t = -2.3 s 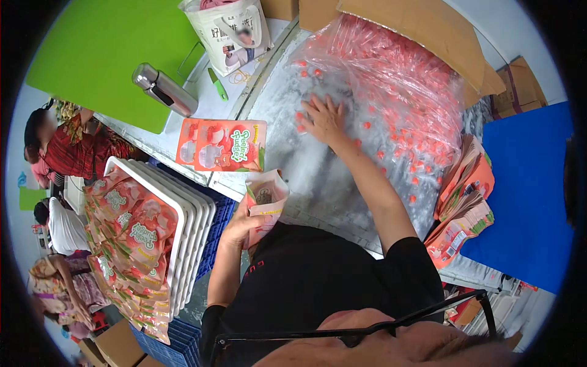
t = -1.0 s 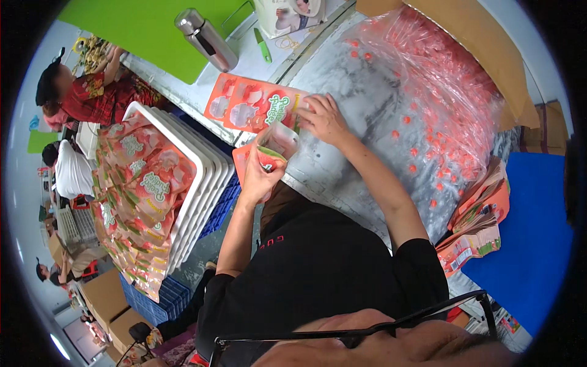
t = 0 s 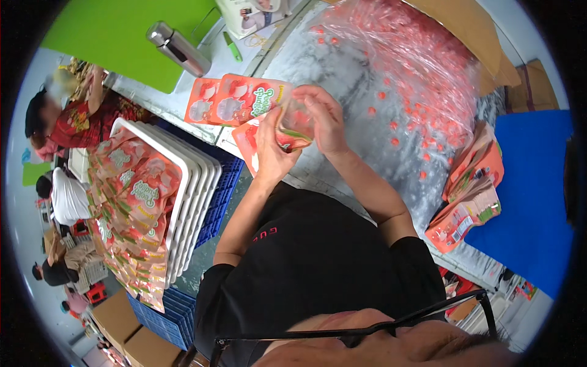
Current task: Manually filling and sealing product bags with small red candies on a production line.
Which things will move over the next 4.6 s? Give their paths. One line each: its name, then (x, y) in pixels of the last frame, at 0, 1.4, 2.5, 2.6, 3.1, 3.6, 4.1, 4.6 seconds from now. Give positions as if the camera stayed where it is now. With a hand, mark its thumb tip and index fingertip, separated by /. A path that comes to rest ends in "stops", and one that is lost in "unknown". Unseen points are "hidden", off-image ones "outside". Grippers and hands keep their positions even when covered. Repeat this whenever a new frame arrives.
red fudge candy pouch: (275, 133) (277, 138) (288, 143) (291, 143) (303, 142) (302, 146) (303, 146) (295, 145)
left hand: (299, 142)/(278, 107) (293, 155)/(268, 127) (297, 163)/(281, 126) (302, 163)/(287, 124) (320, 163)/(308, 123) (310, 162)/(296, 123) (311, 162)/(295, 127) (306, 161)/(287, 129)
right hand: (308, 99)/(296, 92) (398, 134)/(403, 121) (328, 151)/(329, 144) (337, 140)/(340, 137) (340, 127)/(334, 120) (344, 92)/(358, 76) (364, 121)/(363, 107) (356, 142)/(363, 121)

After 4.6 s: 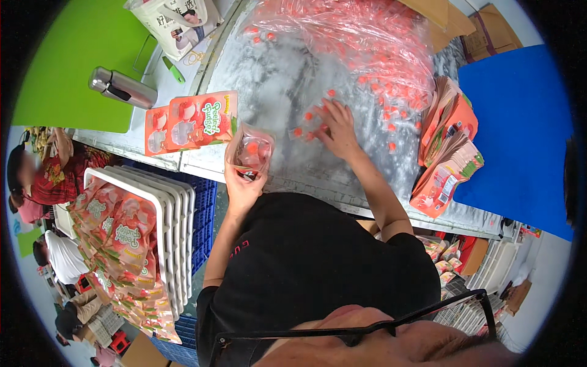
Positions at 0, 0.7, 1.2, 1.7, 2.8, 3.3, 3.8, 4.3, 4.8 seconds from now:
red fudge candy pouch: (250, 152) (233, 149) (232, 147) (248, 144) (251, 147) (255, 149) (245, 161) (264, 168) (254, 171)
left hand: (265, 165)/(238, 139) (251, 159)/(221, 138) (247, 160)/(218, 137) (269, 157)/(244, 126) (271, 152)/(246, 125) (281, 152)/(246, 126) (253, 189)/(244, 125) (273, 183)/(269, 173) (265, 179)/(265, 178)
right hand: (314, 131)/(316, 108) (266, 150)/(267, 121) (272, 157)/(274, 154) (258, 112)/(257, 111) (258, 139)/(254, 133) (261, 162)/(261, 152) (271, 175)/(270, 175) (290, 179)/(289, 174) (278, 184)/(268, 179)

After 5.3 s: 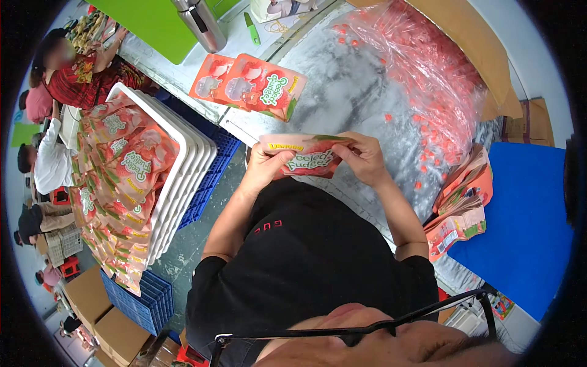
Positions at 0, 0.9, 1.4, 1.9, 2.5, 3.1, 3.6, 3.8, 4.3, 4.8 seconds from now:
red fudge candy pouch: (306, 157) (305, 154) (263, 142) (135, 149) (133, 166) (141, 160) (128, 161) (133, 155) stops
red fudge candy pouch: (264, 87) (264, 87) (264, 87) (264, 87) (264, 87) (264, 87) (264, 87) (262, 82) (293, 104) (280, 105)
white tray of filled pouches: (128, 178) (128, 178) (128, 178) (128, 178) (125, 196) (121, 199) (115, 180) (120, 173) stops
left hand: (293, 153)/(298, 143) (287, 137)/(296, 140) (230, 133)/(249, 127) (139, 154)/(136, 150) (185, 164)/(167, 152) (209, 168)/(208, 153) (192, 163)/(187, 151) (214, 169)/(204, 152) (321, 146)/(312, 127) (312, 131)/(303, 132)
right hand: (335, 149)/(329, 141) (321, 136)/(315, 131) (288, 105)/(281, 105) (141, 136)/(136, 119) (125, 108)/(125, 96) (113, 132)/(113, 117) (126, 120)/(123, 106) (236, 96)/(236, 71) (324, 118)/(335, 108) (317, 124)/(315, 115)

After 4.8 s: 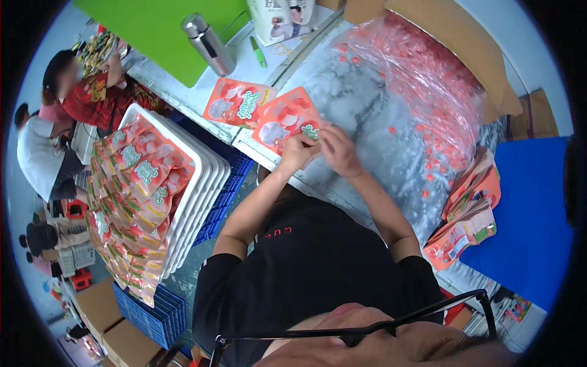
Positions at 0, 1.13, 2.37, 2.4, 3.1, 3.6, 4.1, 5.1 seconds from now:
red fudge candy pouch: (290, 124) (309, 137) (319, 125) (317, 121) (334, 141) (325, 138) (326, 143) (303, 164)
clear plastic bag of red candies: (424, 84) (424, 84) (424, 84) (424, 84) (424, 84) (425, 88) (432, 83) (437, 96)
left hand: (321, 148)/(313, 150) (314, 152)/(321, 148) (353, 150)/(363, 141) (357, 152)/(369, 143) (333, 151)/(347, 120) (321, 148)/(321, 126) (321, 151)/(326, 124) (298, 171)/(296, 148)
right hand: (325, 141)/(323, 132) (323, 158)/(325, 156) (329, 158)/(321, 155) (329, 159)/(321, 155) (376, 125)/(370, 121) (417, 38)/(426, 36) (396, 73)/(401, 65) (390, 166)/(400, 148)

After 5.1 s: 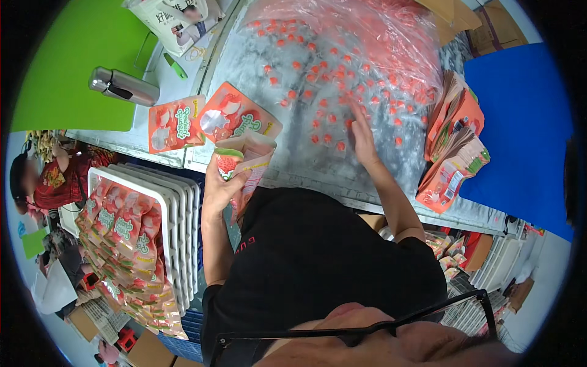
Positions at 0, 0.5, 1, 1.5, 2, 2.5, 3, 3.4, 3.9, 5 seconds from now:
red fudge candy pouch: (246, 167) (251, 168) (254, 166) (254, 168) (255, 165) (272, 154) (272, 154) (268, 157) (237, 151) (255, 136)
left hand: (246, 174)/(236, 152) (251, 175)/(242, 154) (253, 175)/(247, 153) (253, 176)/(246, 152) (257, 174)/(251, 142) (286, 169)/(276, 128) (287, 170)/(273, 128) (282, 167)/(257, 130) (252, 162)/(220, 136) (277, 149)/(243, 113)
right hand: (347, 126)/(352, 103) (326, 148)/(333, 118) (331, 146)/(336, 119) (338, 134)/(333, 121) (312, 147)/(308, 131) (340, 107)/(333, 105) (291, 133)/(292, 128) (284, 149)/(274, 129) (266, 111)/(270, 88) (285, 86)/(282, 93)

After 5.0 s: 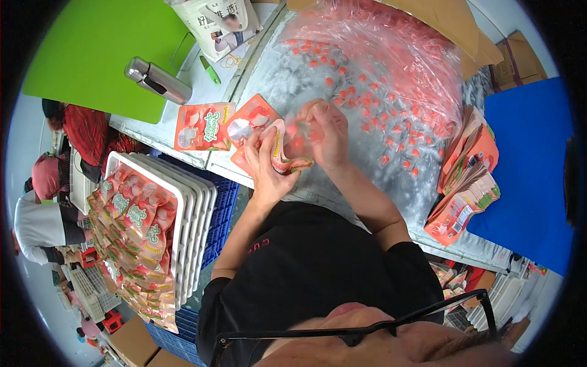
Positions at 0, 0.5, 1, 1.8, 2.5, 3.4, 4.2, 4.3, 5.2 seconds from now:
red fudge candy pouch: (280, 150) (276, 150) (272, 156) (245, 158) (258, 160) (284, 160) (274, 157) (272, 151) (284, 172)
red fudge candy pouch: (259, 127) (259, 127) (259, 127) (269, 130) (267, 137) stops
left hand: (298, 165)/(272, 127) (289, 160)/(261, 128) (282, 169)/(256, 135) (261, 165)/(229, 146) (273, 170)/(242, 140) (302, 173)/(273, 137) (305, 158)/(251, 131) (305, 160)/(248, 136) (293, 188)/(289, 156)
right hand: (315, 107)/(311, 113) (295, 130)/(297, 114) (321, 112)/(319, 96) (292, 121)/(282, 108) (296, 173)/(294, 161) (293, 146)/(293, 133) (280, 138)/(264, 130) (272, 143)/(259, 130) (296, 179)/(297, 178)

